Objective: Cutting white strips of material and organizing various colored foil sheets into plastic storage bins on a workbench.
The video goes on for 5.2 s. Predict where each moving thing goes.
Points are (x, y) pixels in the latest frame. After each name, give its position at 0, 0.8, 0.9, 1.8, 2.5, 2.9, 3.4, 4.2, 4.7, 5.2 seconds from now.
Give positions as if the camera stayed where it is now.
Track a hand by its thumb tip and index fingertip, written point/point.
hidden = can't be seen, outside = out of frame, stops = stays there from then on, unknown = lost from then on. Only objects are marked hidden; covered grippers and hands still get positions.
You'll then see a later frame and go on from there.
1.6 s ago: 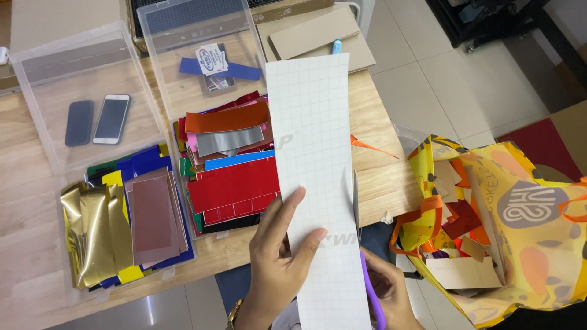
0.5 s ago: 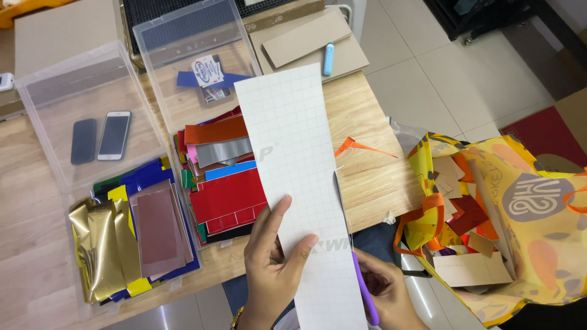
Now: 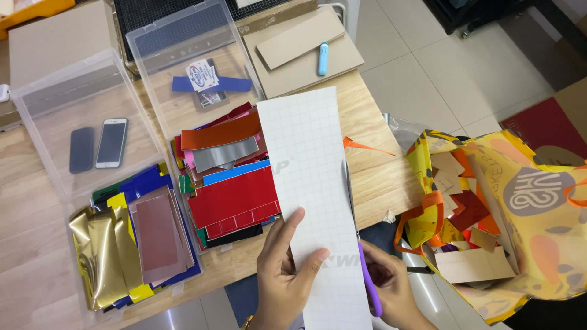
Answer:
purple-handled scissors: (360, 240) (357, 220) (355, 219) (363, 208) (363, 202) (352, 213) (320, 127) (335, 111) (342, 120) (347, 120)
long rose-pink foil strip with white grid backing: (316, 215) (328, 219) (325, 216) (332, 211) (334, 212) (326, 207) (289, 214) (241, 221) (220, 222) (268, 188)
left hand: (325, 251)/(301, 211) (330, 219)/(314, 182) (329, 218)/(312, 181) (337, 221)/(324, 184) (338, 220)/(323, 186) (331, 208)/(315, 178) (280, 215)/(263, 188) (246, 239)/(207, 206) (247, 241)/(176, 222) (271, 206)/(269, 178)
right hand: (346, 275)/(345, 238) (346, 251)/(344, 219) (345, 249)/(343, 217) (359, 242)/(350, 207) (350, 229)/(350, 199) (341, 208)/(336, 188) (306, 157)/(321, 124) (304, 131)/(340, 93) (308, 141)/(338, 113) (309, 160)/(335, 117)

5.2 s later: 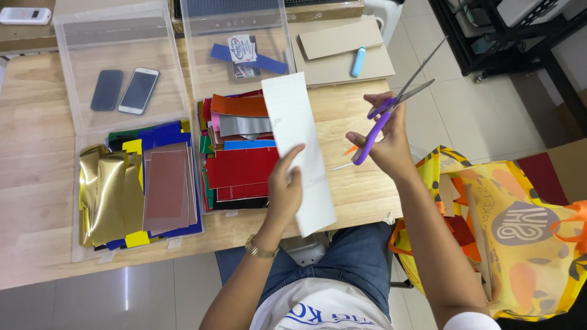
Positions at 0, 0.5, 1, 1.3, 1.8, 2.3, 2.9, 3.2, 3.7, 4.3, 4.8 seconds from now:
purple-handled scissors: (392, 105) (382, 124) (383, 119) (368, 131) (363, 132) (395, 114) (424, 155) (436, 146) (386, 164) (359, 253) (356, 244)
long rose-pink foil strip with white grid backing: (299, 154) (369, 124) (377, 139) (372, 120) (377, 135) (370, 150) (292, 89) (269, 132) (267, 177) (211, 219) (225, 213)
left hand: (298, 172)/(303, 145) (364, 157)/(367, 153) (391, 159)/(389, 130) (381, 144)/(391, 124) (379, 157)/(385, 137) (385, 154)/(383, 135) (323, 123)/(294, 90) (315, 156)/(269, 130) (326, 186)/(303, 152) (339, 214)/(296, 166) (339, 219)/(299, 172)
right hand: (347, 134)/(380, 100) (338, 144)/(381, 111) (340, 141)/(385, 109) (332, 149)/(377, 116) (325, 150)/(369, 118) (355, 127)/(411, 97) (390, 164)/(411, 148) (383, 159)/(402, 146) (337, 185)/(354, 167) (341, 266)/(331, 257) (329, 288)/(331, 257)

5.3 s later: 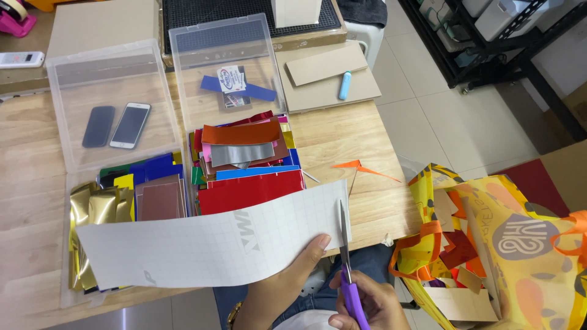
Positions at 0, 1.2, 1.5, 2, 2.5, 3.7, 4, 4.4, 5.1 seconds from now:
purple-handled scissors: (348, 268) (356, 219) (351, 198) (366, 188) (371, 195) (389, 230) (357, 220) (353, 222) (377, 237)
long rose-pink foil strip with white grid backing: (218, 246) (263, 206) (289, 186) (267, 187) (275, 194) (246, 170) stops
left hand: (329, 247)/(287, 203) (344, 211)/(337, 202) (342, 193)/(337, 186) (337, 207)/(336, 201) (334, 219)/(327, 190) (276, 180)/(262, 144) (285, 171)/(269, 137) (336, 203)/(339, 201) (267, 180)/(250, 160)
right hand: (327, 319)/(330, 288) (338, 243)/(338, 229) (335, 211)/(332, 208) (341, 205)/(349, 189) (346, 215)/(354, 209) (368, 247)/(376, 234) (356, 242)/(365, 220) (369, 251)/(367, 216) (377, 262)/(389, 234)

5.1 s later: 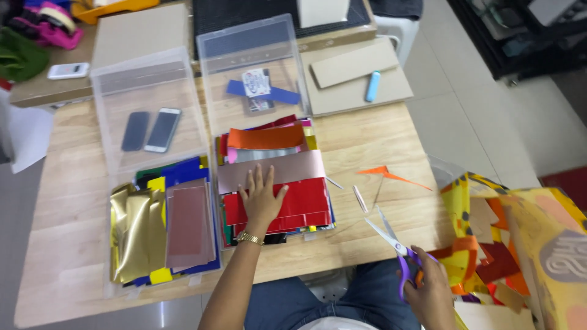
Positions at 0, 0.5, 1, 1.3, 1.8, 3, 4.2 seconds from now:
purple-handled scissors: (401, 249) (473, 239) (471, 259) (441, 245) (437, 246) (374, 237) (360, 222)
left hand: (287, 186)/(271, 165) (374, 259)/(370, 224) (392, 199)/(380, 173) (387, 197)/(370, 172) (331, 186)/(322, 166) (288, 165)/(269, 141) (351, 293)/(348, 264)
right hand: (400, 276)/(414, 247) (458, 243)/(474, 233) (451, 274)/(465, 261) (437, 266)/(451, 248) (427, 268)/(441, 253) (378, 260)/(380, 242) (380, 234)/(377, 228)

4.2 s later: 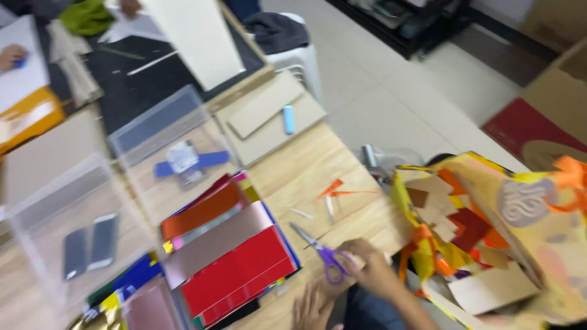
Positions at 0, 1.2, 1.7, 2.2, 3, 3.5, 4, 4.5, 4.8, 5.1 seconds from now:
purple-handled scissors: (323, 251) (316, 248) (316, 248) (316, 248) (316, 248) (316, 248) (316, 248) (331, 255) (341, 260) (340, 284)
short red foil piece with white backing: hidden hidden (469, 216) (342, 280) (339, 327) (320, 291) (322, 289) (265, 296) (268, 291) (260, 289)

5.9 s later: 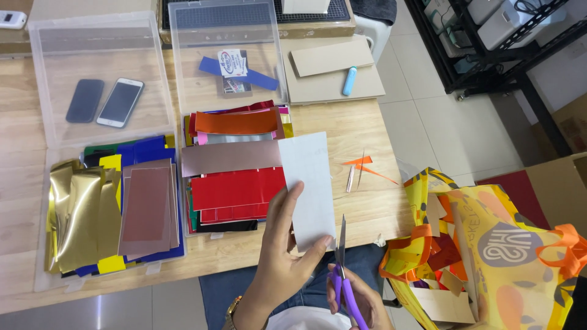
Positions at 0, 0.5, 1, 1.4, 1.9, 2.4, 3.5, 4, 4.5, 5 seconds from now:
purple-handled scissors: (339, 270) (341, 272) (345, 275) (344, 274) (343, 273) (345, 269) (352, 260) (357, 254) (359, 239) (356, 238)
short red foil piece with white backing: (308, 191) (313, 192) (317, 194) (316, 193) (314, 192) (316, 191) (331, 205) (340, 214) stops
left hand: (328, 237)/(301, 187) (334, 247)/(305, 188) (335, 249)/(308, 187) (334, 250)/(308, 190) (333, 249)/(306, 189) (326, 233)/(314, 191) (336, 240)/(326, 199) (342, 248)/(334, 202) (347, 247)/(339, 202) (345, 244)/(334, 197)
right hand: (355, 323)/(329, 266) (352, 325)/(333, 264) outside/(334, 270) (341, 328)/(336, 271) (340, 322)/(339, 272) (338, 316)/(341, 272) (341, 300)/(346, 260) (345, 292)/(350, 253) (347, 275)/(347, 243) (346, 274)/(345, 244)

